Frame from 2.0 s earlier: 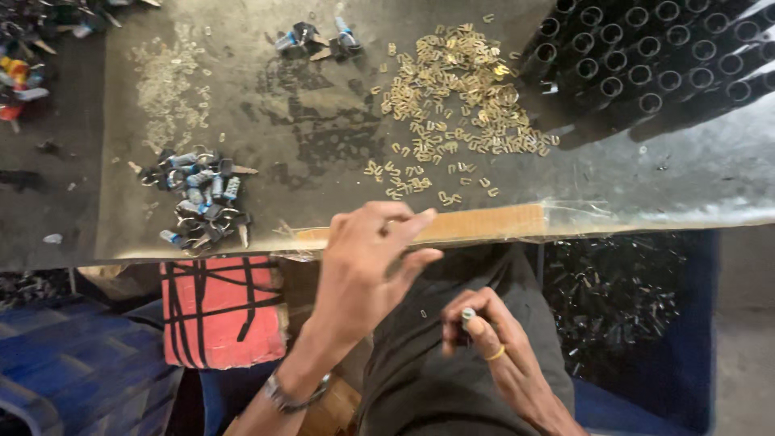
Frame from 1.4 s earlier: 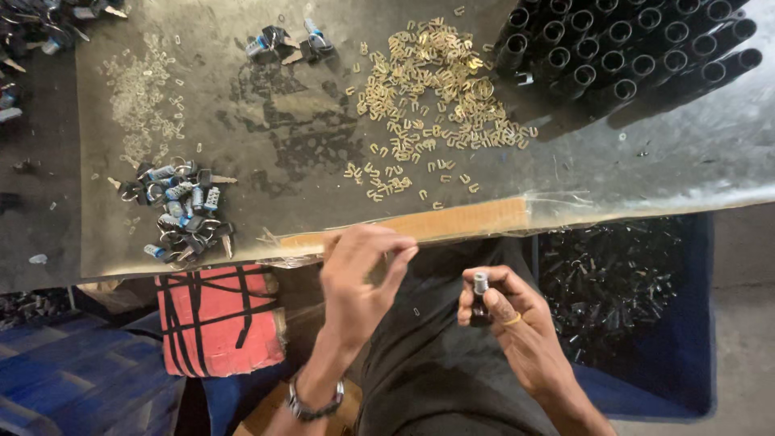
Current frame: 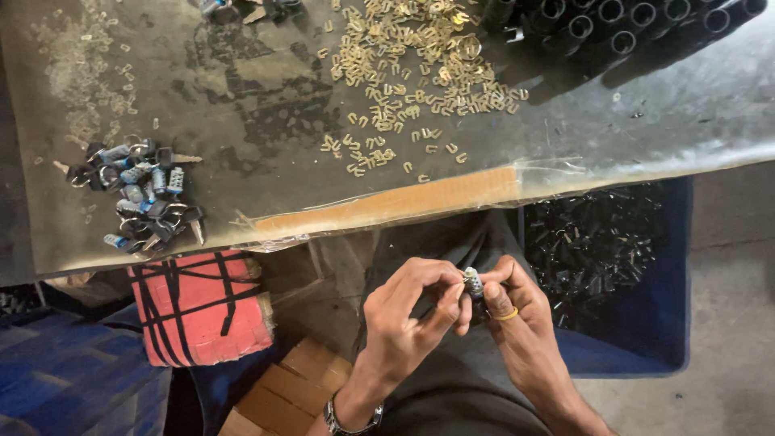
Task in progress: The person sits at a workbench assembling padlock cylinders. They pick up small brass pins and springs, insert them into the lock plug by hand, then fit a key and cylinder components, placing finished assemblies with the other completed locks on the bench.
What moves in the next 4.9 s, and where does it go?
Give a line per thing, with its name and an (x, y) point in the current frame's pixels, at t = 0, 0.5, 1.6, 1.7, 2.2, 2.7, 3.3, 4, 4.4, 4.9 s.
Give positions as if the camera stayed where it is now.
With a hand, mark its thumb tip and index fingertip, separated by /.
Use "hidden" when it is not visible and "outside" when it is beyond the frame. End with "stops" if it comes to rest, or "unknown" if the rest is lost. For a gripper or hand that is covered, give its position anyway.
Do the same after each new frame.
lock plug with black key: (475, 288) (478, 289) (483, 292) (478, 292) (440, 271) (448, 265) (480, 295) (517, 304) hidden hidden
lock plug with black key: (225, 8) (225, 8) (225, 8) (225, 8) (225, 8) (225, 8) (225, 8) (225, 8) (221, 3) (399, 287)
black tube housing: (603, 59) (603, 59) (603, 59) (603, 59) (624, 67) (628, 201) (522, 301) (547, 311) hidden hidden
left hand: (461, 284)/(455, 276) (464, 290)/(459, 280) (470, 301)/(479, 278) (474, 295)/(483, 277) (445, 278)/(448, 263) (432, 272)/(461, 279) (472, 300)/(467, 324) (483, 298)/(467, 279) (228, 13)/outside (404, 270)/(388, 241)
right hand: (492, 286)/(483, 292) (493, 292)/(500, 293) (501, 298)/(495, 295) (491, 299)/(490, 292) (585, 65)/(638, 61) (635, 220)/(635, 196) (552, 277)/(542, 281) (577, 277)/(571, 292) (590, 255)/(595, 237) (414, 301)/(408, 276)

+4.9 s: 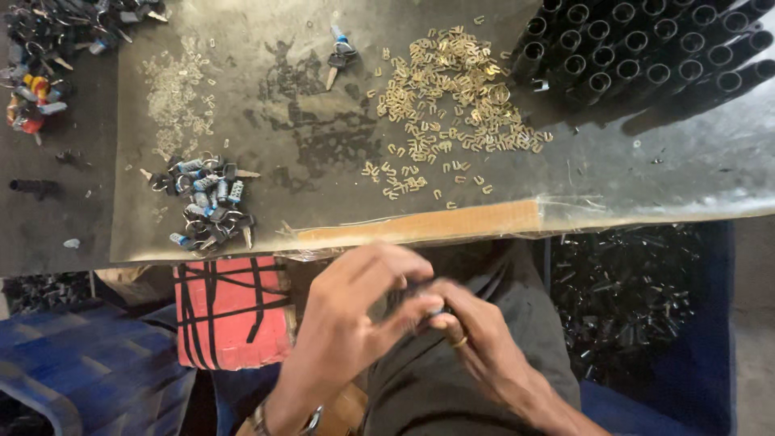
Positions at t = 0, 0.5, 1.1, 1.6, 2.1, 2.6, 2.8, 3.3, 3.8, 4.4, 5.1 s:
lock plug with black key: (424, 305) (516, 309) (495, 315) (506, 310) (502, 318) (499, 319) (501, 325) (465, 316) (463, 290) (496, 336) (518, 359)
black tube housing: (684, 105) (684, 105) (684, 105) (684, 105) (684, 105) (684, 105) (684, 105) (684, 105) (697, 189) (543, 346) (541, 359)
small brass U-shaped clip: hidden hidden (472, 310) (487, 313) (493, 308) (495, 309) hidden hidden hidden hidden hidden
left hand: (430, 287)/(418, 260) (445, 271)/(443, 252) (462, 311)/(462, 298) (478, 316)/(471, 306) (486, 313)/(479, 304) (487, 315)/(485, 304) (488, 322)/(488, 298) (467, 321)/(465, 315) (453, 296)/(481, 280) (473, 330)/(481, 365) (513, 368)/(498, 361)
right hand: (437, 321)/(432, 298) (518, 316)/(492, 293) (502, 323)/(485, 312) (509, 317)/(492, 305) (520, 318)/(499, 324) (520, 321)/(499, 325) (515, 324)/(501, 327) (719, 143)/(752, 136) (693, 204)/(725, 192) (582, 334)/(568, 324) (558, 342)/(568, 338)

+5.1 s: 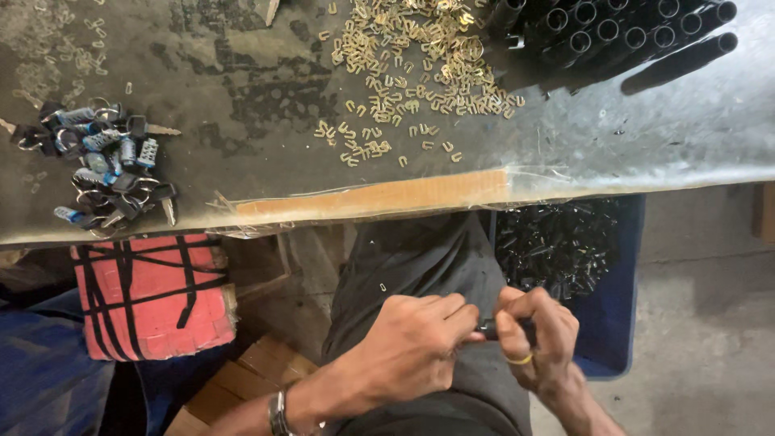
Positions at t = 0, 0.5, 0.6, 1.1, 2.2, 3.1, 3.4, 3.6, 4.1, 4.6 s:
lock plug with black key: (274, 6) (274, 6) (274, 6) (393, 200) (467, 271) (471, 278) (469, 282) (469, 283) (466, 285) (424, 270)
left hand: (474, 338)/(460, 333) (312, 74)/(313, 51) (286, 8)/outside (374, 229)/(377, 198) (427, 278)/(442, 260) (455, 271)/(450, 263) (460, 278)/(457, 265) (461, 282)/(456, 267) (460, 285)/(456, 267) (426, 276)/(425, 266)
right hand: (515, 310)/(523, 305) (573, 264)/(582, 256) (564, 258)/(573, 246) (446, 260)/(412, 225) (473, 282)/(451, 268) (476, 289)/(459, 281) (476, 297)/(462, 291) (475, 296)/(462, 290) (469, 300)/(463, 291) (566, 141)/(592, 127)

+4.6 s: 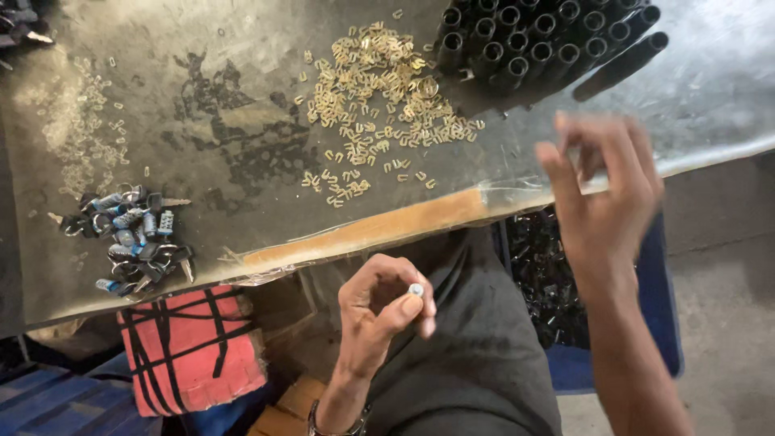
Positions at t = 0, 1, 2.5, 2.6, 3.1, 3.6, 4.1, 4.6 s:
lock plug with black key: (415, 292) (416, 284) (463, 326) (473, 326) hidden hidden hidden hidden
black tube housing: (506, 82) (549, 250) (491, 319) (489, 328) hidden hidden hidden hidden
bunch of lock plugs with keys: (133, 239) (133, 239) (133, 239) (133, 239) (133, 239) (133, 239) (129, 231) (216, 155)
left hand: (418, 296)/(417, 287) (399, 288)/(431, 262) (460, 335)/(448, 334) (469, 342)/(456, 337) (425, 312)/(420, 282) (243, 278)/(193, 241) (185, 279)/(73, 190) (282, 170)/(222, 109)
right hand: (528, 153)/(549, 136) (533, 276)/(524, 253) (483, 303)/(491, 305) (481, 305)/(483, 316) (674, 294)/(690, 287) (465, 280)/(465, 261) (364, 302)/(358, 287) (416, 299)/(415, 293)

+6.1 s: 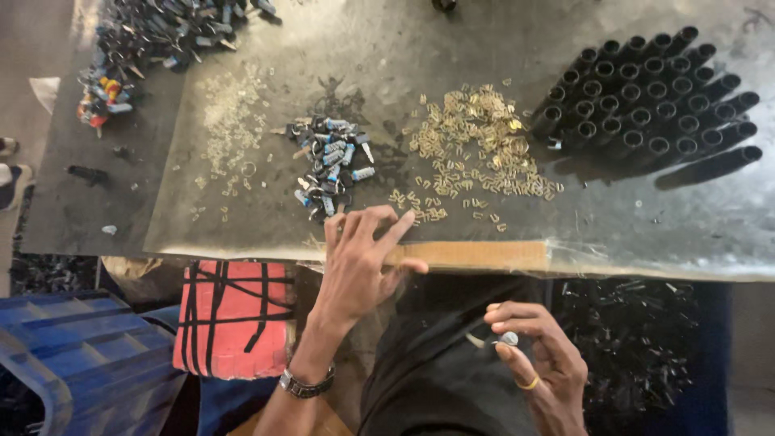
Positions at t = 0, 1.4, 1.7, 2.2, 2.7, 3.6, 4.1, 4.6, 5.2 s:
black tube housing: (708, 168) (708, 168) (708, 168) (708, 168) (705, 160) (549, 350) (558, 368) hidden hidden
lock plug with black key: (503, 340) (496, 329) (498, 331) (490, 345) (461, 320) (506, 349) (515, 358) hidden hidden
lock plug with black key: (356, 177) (356, 177) (356, 177) (356, 177) (356, 177) (356, 177) (356, 177) (356, 177) (327, 172)
left hand: (420, 266)/(408, 215) (483, 327)/(481, 312) (486, 332)/(485, 319) (485, 348)/(486, 328) (463, 324)/(463, 323) (484, 342)/(482, 377) (500, 368)/(487, 366) (418, 282)/(427, 270) (340, 177)/(332, 167)
right hand: (499, 343)/(498, 329) (492, 348)/(506, 331) (488, 349)/(505, 332) (510, 351)/(523, 325) (646, 168)/(678, 147) (573, 341)/(566, 335) (553, 349)/(557, 353) (624, 365)/(633, 356) outside/(356, 424)

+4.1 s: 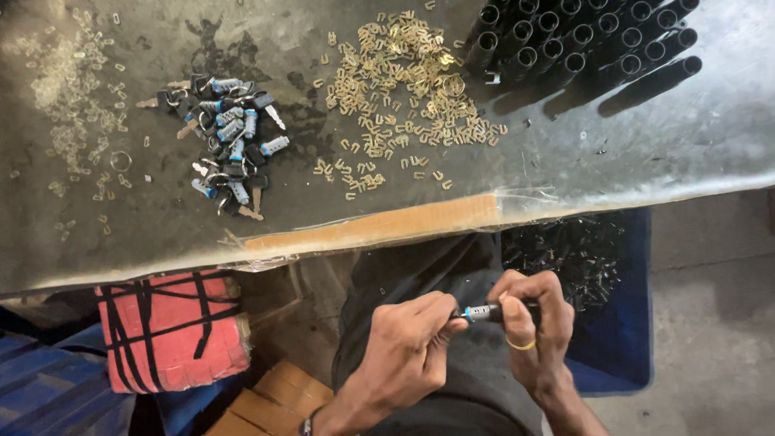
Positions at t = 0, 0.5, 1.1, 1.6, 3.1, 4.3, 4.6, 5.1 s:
black tube housing: (650, 87) (650, 87) (650, 87) (650, 87) (650, 87) (650, 87) (691, 74) (533, 264)
lock plug with black key: (268, 149) (268, 149) (222, 144) (283, 258) (465, 288) (437, 304) (426, 290) (424, 281)
small brass U-shaped clip: hidden hidden hidden hidden (451, 280) hidden hidden (428, 280)
left hand: (459, 326)/(446, 327) (360, 258)/(367, 243) (243, 148)/(227, 136) (304, 259)/(292, 250) (442, 291)/(440, 267) (431, 314)/(437, 298) (431, 294)/(432, 284) (411, 284)/(438, 287)
right hand: (508, 296)/(512, 297) (569, 288)/(576, 277) outside (358, 335)/(354, 294) (473, 292)/(452, 279) (595, 215)/(589, 209) (670, 88)/(708, 67) (568, 283)/(548, 257)

